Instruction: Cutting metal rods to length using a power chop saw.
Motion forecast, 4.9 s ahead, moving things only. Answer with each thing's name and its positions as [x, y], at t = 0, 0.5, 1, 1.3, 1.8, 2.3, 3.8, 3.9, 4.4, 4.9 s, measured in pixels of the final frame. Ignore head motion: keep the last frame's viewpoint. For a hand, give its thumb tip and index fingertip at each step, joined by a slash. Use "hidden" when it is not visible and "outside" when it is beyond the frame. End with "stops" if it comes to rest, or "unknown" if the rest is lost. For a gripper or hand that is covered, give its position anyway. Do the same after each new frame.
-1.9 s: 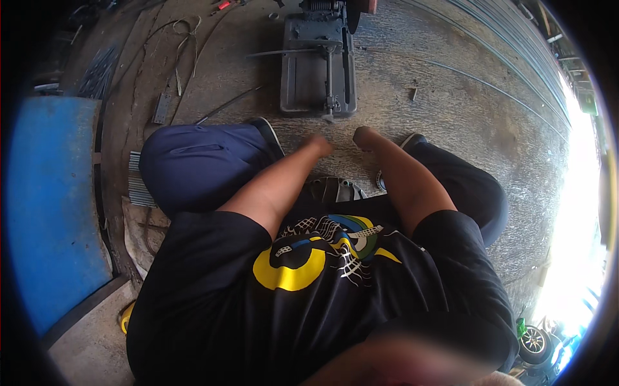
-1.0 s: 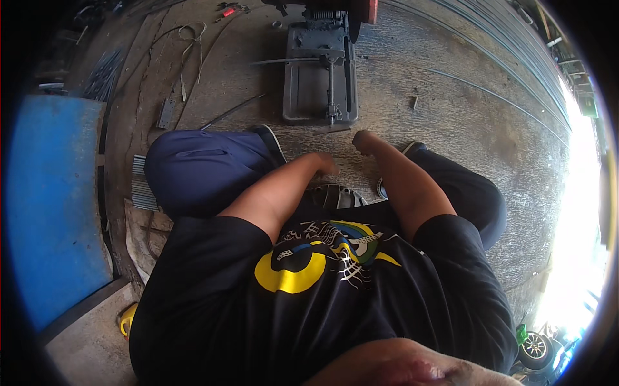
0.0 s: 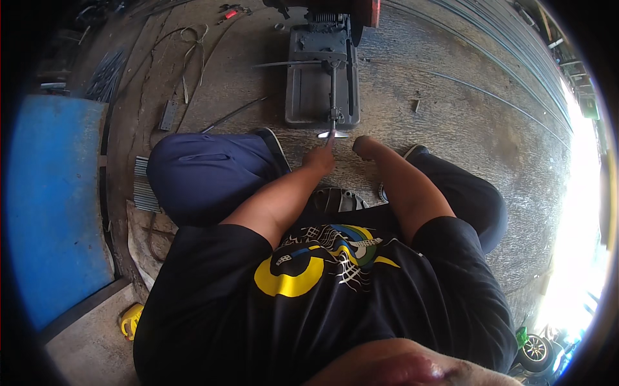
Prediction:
short steel rod: [293, 63] [293, 63] [293, 63] [293, 59] [286, 56] [302, 50] [386, 96] [390, 97] [382, 98] [382, 98]
orange chop saw head: [356, 13] [356, 13] [356, 13] [356, 13] [356, 13] [356, 13] outside outside [350, 7] [347, 7]
left hand: [333, 159]/[332, 143] [303, 125]/[302, 130] [284, 76]/[285, 85] [278, 66]/[282, 69] [278, 61]/[281, 61] [278, 47]/[280, 46] outside outside outside outside
right hand: [362, 157]/[363, 156] [311, 130]/[313, 132] [305, 84]/[308, 81] [298, 76]/[300, 73] [298, 78]/[299, 81] [325, 106]/[327, 106] [376, 92]/[366, 94] [376, 93]/[365, 96] [363, 99]/[354, 107] [362, 98]/[353, 105]

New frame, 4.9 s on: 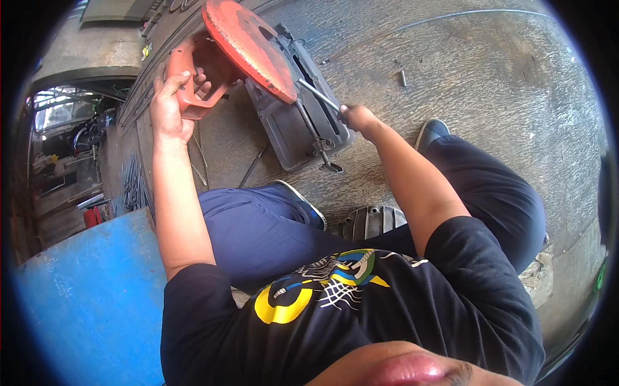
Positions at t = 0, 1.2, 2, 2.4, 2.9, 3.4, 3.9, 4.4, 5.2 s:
short steel rod: [343, 112] [340, 113] [364, 43] [365, 70] [365, 68] [361, 59] [358, 55] stops
left hand: [187, 75]/[183, 62] [184, 75]/[187, 63] [185, 75]/[189, 64] [180, 80]/[184, 64] [180, 80]/[185, 60] [177, 81]/[171, 69] stops
right hand: [340, 108]/[338, 119] [333, 112]/[334, 113] [350, 47]/[355, 48] [354, 70]/[364, 75] [353, 68]/[360, 73] [345, 64]/[346, 66] [343, 61]/[345, 64] stops

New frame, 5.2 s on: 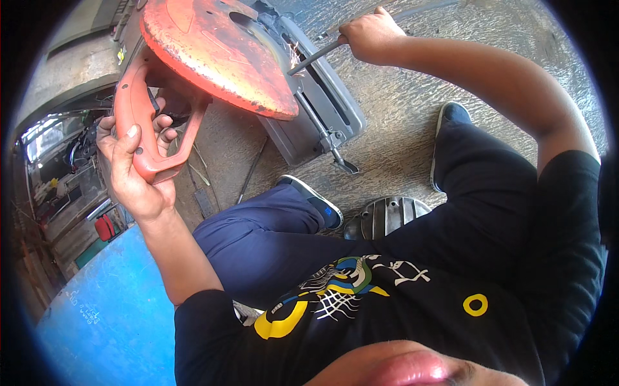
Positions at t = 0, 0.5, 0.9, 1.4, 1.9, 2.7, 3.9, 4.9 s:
short steel rod: [368, 32] [368, 30] [362, 50] [362, 100] [351, 122] [353, 124] [353, 117] [348, 123]
right hand: [352, 38]/[350, 39] [349, 37]/[350, 38] [348, 47]/[361, 58] [350, 91]/[354, 109] [340, 110]/[341, 123] [336, 113]/[341, 123] [337, 119]/[344, 115] [336, 118]/[339, 125]

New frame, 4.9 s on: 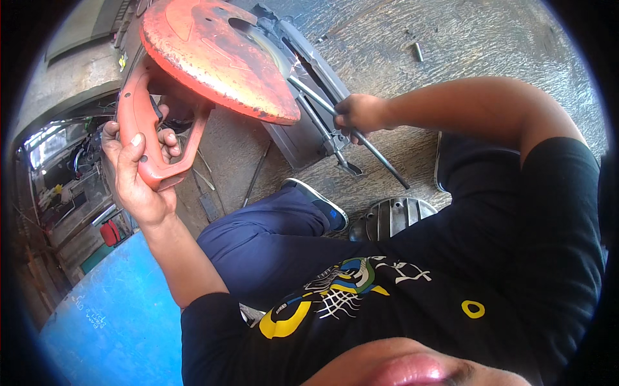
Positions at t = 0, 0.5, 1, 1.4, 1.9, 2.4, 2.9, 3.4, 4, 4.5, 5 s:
short steel rod: [350, 125] [357, 124] [356, 119] [364, 109] [368, 68] [353, 31] [353, 36] [355, 38] stops
right hand: [339, 121]/[342, 128] [341, 112]/[337, 117] [344, 107]/[338, 118] [349, 94]/[348, 107] [346, 69]/[354, 72] [346, 38]/[344, 37] [339, 48]/[338, 44] [335, 49]/[337, 45] [336, 50]/[337, 47] [333, 44]/[333, 41] [335, 45]/[335, 41]

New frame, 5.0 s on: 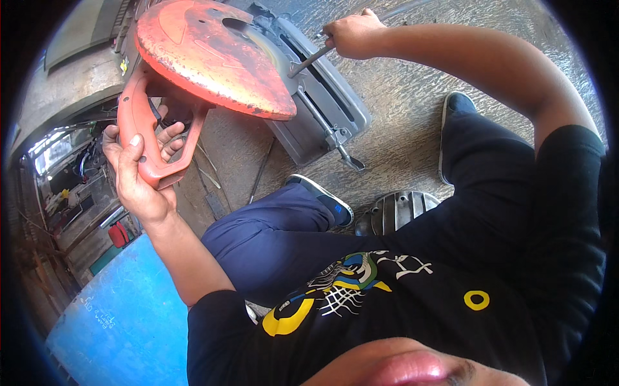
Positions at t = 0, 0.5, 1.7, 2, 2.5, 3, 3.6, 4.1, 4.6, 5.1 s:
short steel rod: [354, 33] [353, 32] [343, 32] [345, 31] [361, 59] [367, 72] [349, 112] [346, 128] [354, 120] [353, 119]
right hand: [332, 39]/[331, 36] [331, 40]/[329, 35] [336, 46]/[337, 42] [332, 44]/[334, 38] [336, 55]/[352, 67] [338, 58]/[350, 74] [333, 100]/[333, 111] [330, 113]/[332, 123] [335, 114]/[340, 115] [333, 116]/[335, 105]

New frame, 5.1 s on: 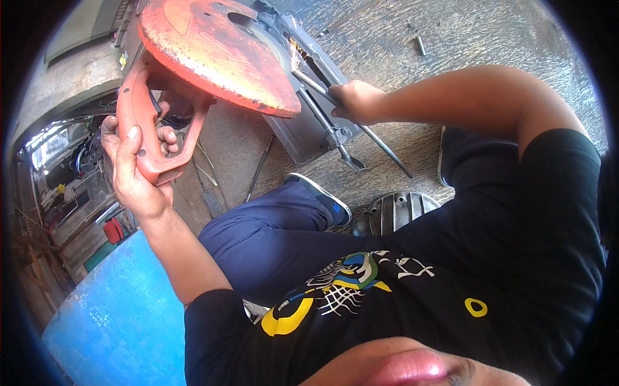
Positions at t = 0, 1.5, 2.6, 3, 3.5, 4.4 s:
short steel rod: [355, 119] [352, 111] [361, 106] [361, 118] [369, 102] [356, 120]
right hand: [335, 115]/[337, 104] [335, 100]/[336, 104] [333, 95]/[342, 98] [334, 98]/[338, 109] [333, 89]/[340, 91] [330, 96]/[333, 115]

